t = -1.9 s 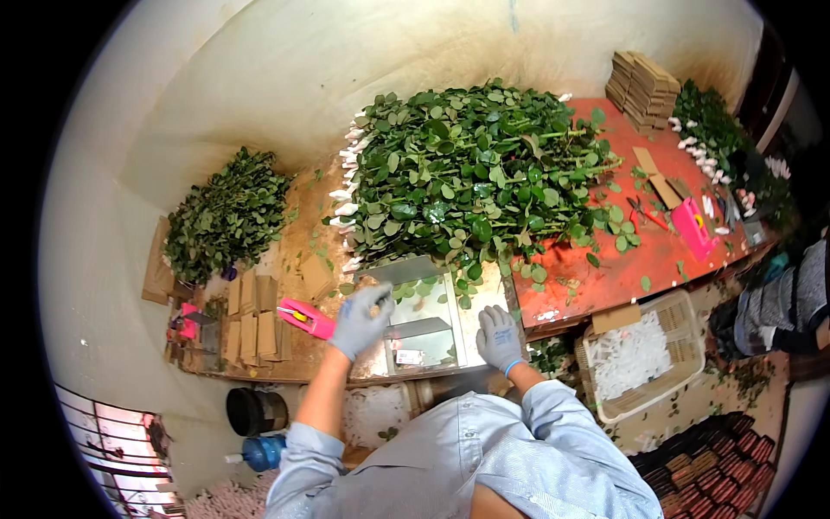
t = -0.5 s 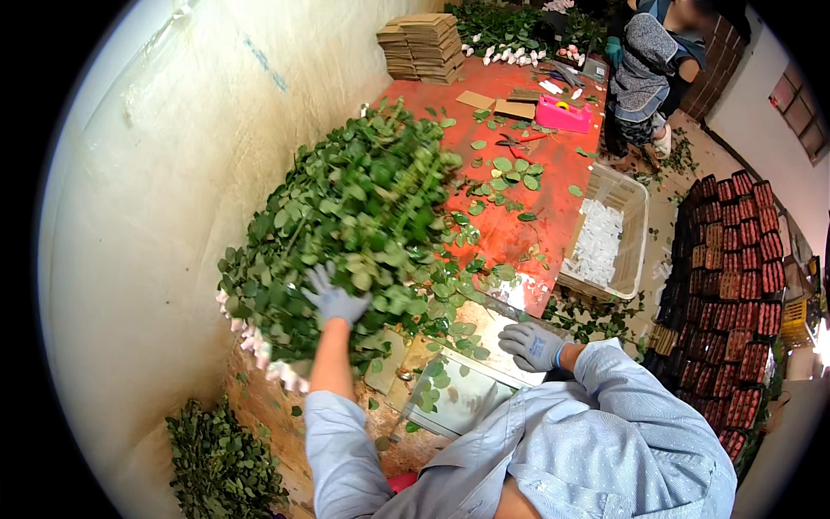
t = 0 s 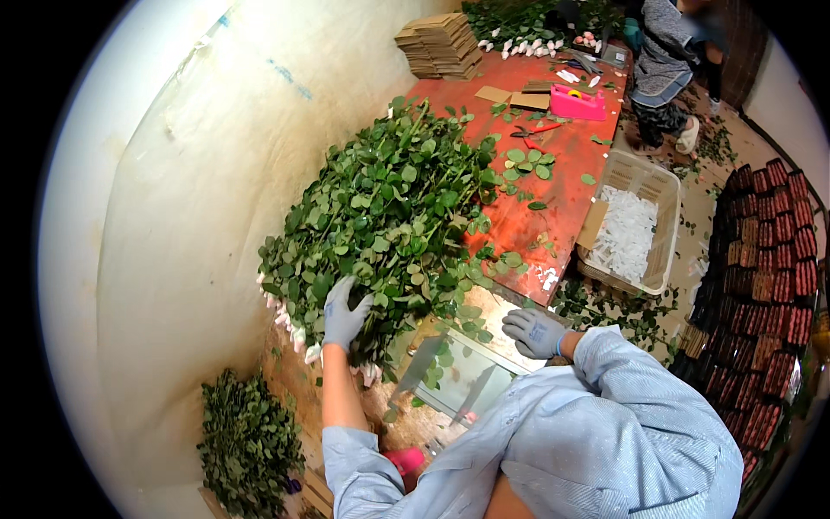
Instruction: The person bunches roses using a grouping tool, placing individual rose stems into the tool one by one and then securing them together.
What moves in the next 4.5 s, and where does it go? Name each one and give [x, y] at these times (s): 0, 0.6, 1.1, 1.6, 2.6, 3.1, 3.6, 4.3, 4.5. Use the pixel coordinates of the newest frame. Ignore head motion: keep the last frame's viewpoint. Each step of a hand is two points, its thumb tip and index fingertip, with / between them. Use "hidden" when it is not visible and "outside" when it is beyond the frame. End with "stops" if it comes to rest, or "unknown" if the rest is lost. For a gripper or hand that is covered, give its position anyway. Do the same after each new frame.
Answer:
large pile of leafy roses: [373, 234] [368, 260] stops
dark corrugated wrapping sheet: hidden hidden hidden hidden [495, 399] [539, 505] [551, 510] [493, 386] [490, 384]
left hand: [368, 298]/[352, 279] [607, 467]/[594, 456] [682, 485]/[667, 479] [549, 512]/[538, 508] [591, 459]/[582, 457] [555, 509]/[536, 511] outside [517, 424]/[472, 420] [507, 431]/[485, 412]
right hand: [520, 341]/[508, 329] [518, 343]/[506, 328] [511, 338]/[500, 327] [567, 406]/[569, 396] [501, 387]/[492, 381] [532, 517]/[540, 513] [579, 472]/[560, 476] [468, 297]/[471, 292] [450, 327]/[451, 315]

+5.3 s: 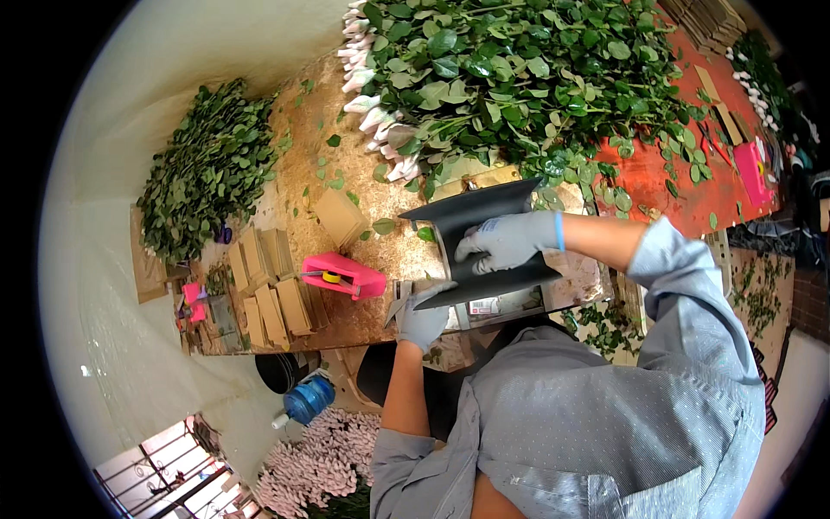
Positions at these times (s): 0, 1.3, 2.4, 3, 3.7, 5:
dark corrugated wrapping sheet: [480, 247] [479, 229] [465, 228] [490, 240] [489, 241] [480, 240]
small brown cardboard square: [340, 217] [340, 217] [340, 217] [340, 217] [359, 206] [429, 256]
left hand: [447, 300]/[454, 288] [496, 289]/[494, 276] [491, 305]/[483, 288] [324, 245]/[312, 243] [377, 214]/[340, 214] [425, 265]/[423, 254]
right hand: [482, 274]/[460, 258] [475, 265]/[457, 240] [474, 276]/[455, 249] [486, 270]/[467, 243] [486, 274]/[466, 247] [484, 273]/[462, 239]

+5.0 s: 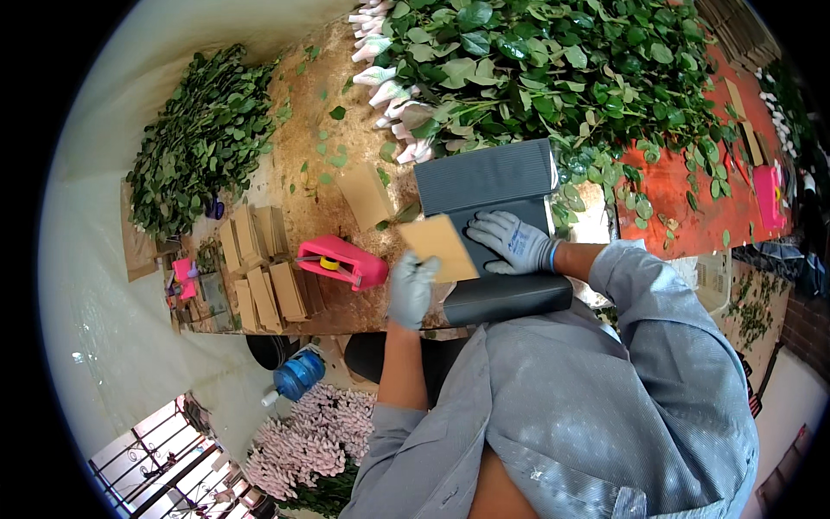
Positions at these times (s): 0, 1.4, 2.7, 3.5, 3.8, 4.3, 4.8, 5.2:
small brown cardboard square: [438, 249] [477, 245] stops
long-stemmed rose: hidden hidden outside [557, 200] [554, 233] [548, 239] [549, 252] [549, 250]
white mesh bud sleeve: hidden hidden outside [398, 255] [463, 240] [463, 253] [471, 273] [434, 272]
left hand: [434, 258]/[432, 245] [467, 270]/[469, 253] [464, 270]/[469, 249] [468, 273]/[468, 263] [467, 272]/[469, 257] [463, 271]/[463, 265] [458, 275]/[450, 272] [417, 281]/[413, 272]
right hand: [493, 267]/[474, 230] [486, 240]/[497, 238] outside [567, 203]/[569, 193] [565, 238]/[563, 234] [488, 256]/[483, 248] [493, 266]/[483, 259] [490, 268]/[483, 263]

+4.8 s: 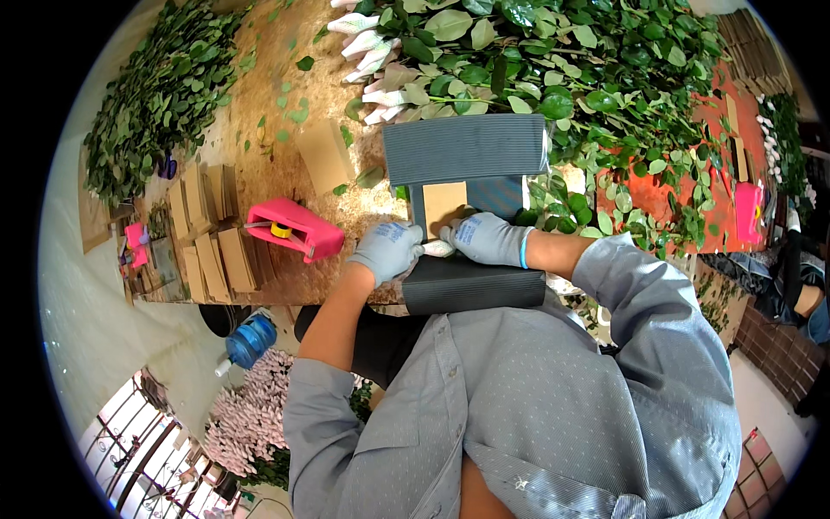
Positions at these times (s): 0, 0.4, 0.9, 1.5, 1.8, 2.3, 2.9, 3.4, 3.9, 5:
long-stemmed rose: hidden hidden hidden hidden [524, 118] [526, 121] [528, 217] [523, 232] [524, 231] [530, 230]
white mesh bud sleeve: [434, 248] [394, 245] [369, 253] stops
white mesh bud sleeve: hidden hidden hidden hidden hidden [276, 135] [429, 220] [433, 235] [416, 238] [394, 240]
left hand: [421, 249]/[411, 245] [376, 254]/[371, 243] [454, 289]/[450, 262] [441, 281]/[441, 266] [439, 282]/[442, 265] [442, 285]/[441, 269] [450, 291]/[442, 273] [439, 273]/[442, 250] [391, 240]/[387, 233] [462, 301]/[459, 248]
right hand: [459, 242]/[448, 233] [456, 243]/[448, 237] [463, 245]/[448, 238] [484, 102]/[479, 84] [525, 122]/[523, 111] [589, 147]/[584, 127] [497, 222]/[492, 211] [458, 240]/[449, 228] [456, 237]/[450, 224] [461, 228]/[451, 216]

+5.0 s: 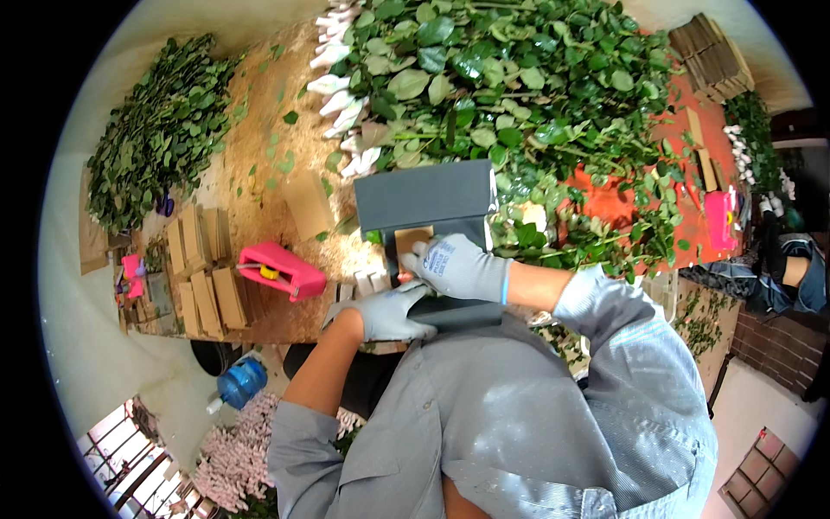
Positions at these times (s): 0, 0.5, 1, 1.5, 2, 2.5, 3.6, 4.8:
long-stemmed rose: hidden [489, 134] [520, 80] [508, 236] [498, 255] [494, 259] [492, 257] [497, 251]
white mesh bud sleeve: hidden hidden [234, 117] [404, 254] [403, 263] [410, 261] [360, 251] [360, 251]
left hand: [432, 333]/[430, 286] [432, 327]/[420, 283] [435, 329]/[421, 282] [438, 328]/[425, 283] [439, 326]/[424, 287] [392, 269]/[392, 263] [416, 297]/[419, 287] [413, 292]/[417, 282]
right hand: [429, 266]/[420, 255] [480, 142]/[479, 135] [581, 114]/[566, 82] [525, 241]/[526, 234] [430, 259]/[422, 251] [432, 256]/[418, 245] [429, 263]/[421, 253] [534, 60]/[527, 34]

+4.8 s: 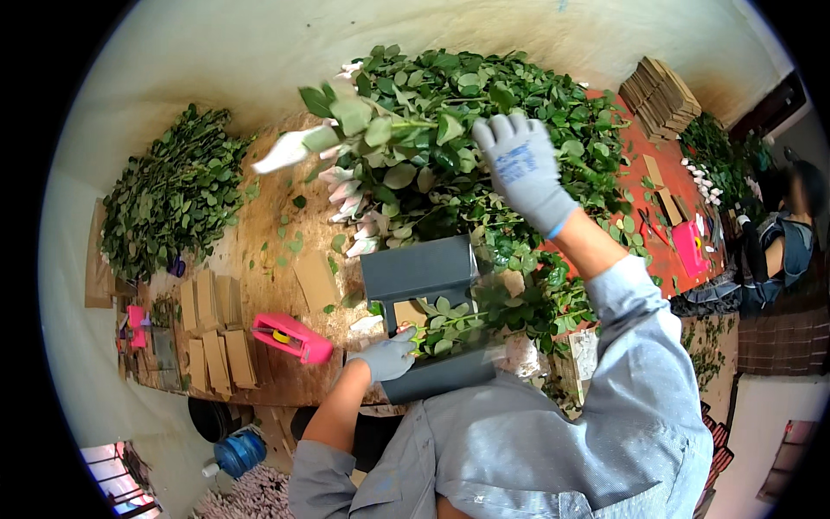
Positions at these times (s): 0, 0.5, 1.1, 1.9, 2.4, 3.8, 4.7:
long-stemmed rose: [460, 127] [487, 290] [473, 301] [476, 303] [474, 310] [484, 311] [484, 311]
long-stemmed rose: hidden hidden hidden hidden hidden [450, 192] [513, 99]
white mesh bud sleeve: [288, 151] [392, 325] [400, 326] [398, 318] [397, 321] [368, 327] [368, 327]
left hand: [411, 358]/[414, 351] [412, 359]/[415, 350] [413, 359]/[416, 350] [411, 349]/[412, 338] [379, 329]/[379, 324] [404, 354]/[410, 330] [403, 353]/[411, 331]
right hand: [485, 152]/[477, 133] [512, 293]/[507, 284] [430, 318]/[423, 303] [431, 318]/[419, 309] [427, 319]/[416, 308] [443, 207]/[439, 198] [512, 133]/[507, 112]

